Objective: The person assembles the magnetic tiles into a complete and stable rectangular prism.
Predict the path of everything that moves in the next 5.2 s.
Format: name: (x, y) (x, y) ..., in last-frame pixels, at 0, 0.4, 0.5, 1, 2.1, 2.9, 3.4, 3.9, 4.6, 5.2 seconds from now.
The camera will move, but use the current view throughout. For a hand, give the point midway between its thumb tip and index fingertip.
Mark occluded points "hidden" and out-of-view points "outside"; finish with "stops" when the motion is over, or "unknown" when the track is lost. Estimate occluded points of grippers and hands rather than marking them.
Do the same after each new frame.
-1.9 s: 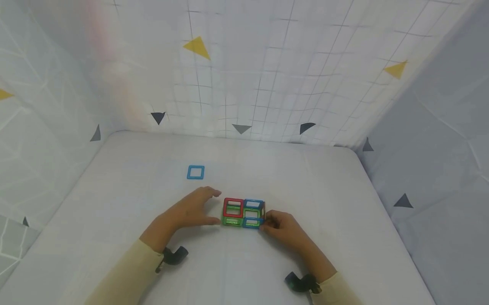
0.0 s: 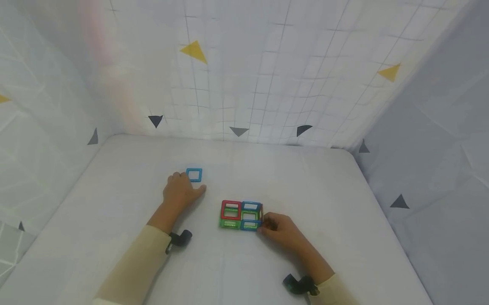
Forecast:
light blue square magnetic tile: (194, 175) (194, 175) (194, 175) (195, 174) (197, 177) (201, 181) (205, 184) (211, 185) (222, 189) (229, 193)
left hand: (199, 184) (199, 179) (199, 179) (200, 179) (198, 181) (206, 183) (209, 185) (217, 187) (228, 190) (235, 195)

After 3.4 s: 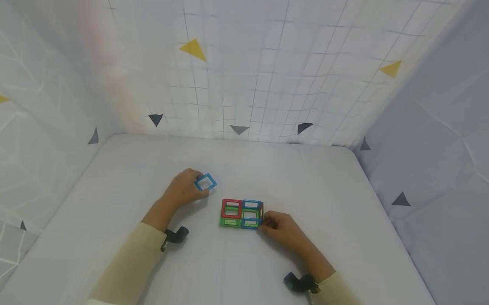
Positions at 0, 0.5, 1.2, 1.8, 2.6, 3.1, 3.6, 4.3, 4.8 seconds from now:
light blue square magnetic tile: (206, 183) (212, 184) (222, 188) (229, 192) (237, 202) (242, 205) (247, 207) (250, 209) (252, 210)
left hand: (210, 184) (217, 186) (228, 189) (236, 194) (244, 205) (247, 208) (252, 211) (257, 212) (258, 213)

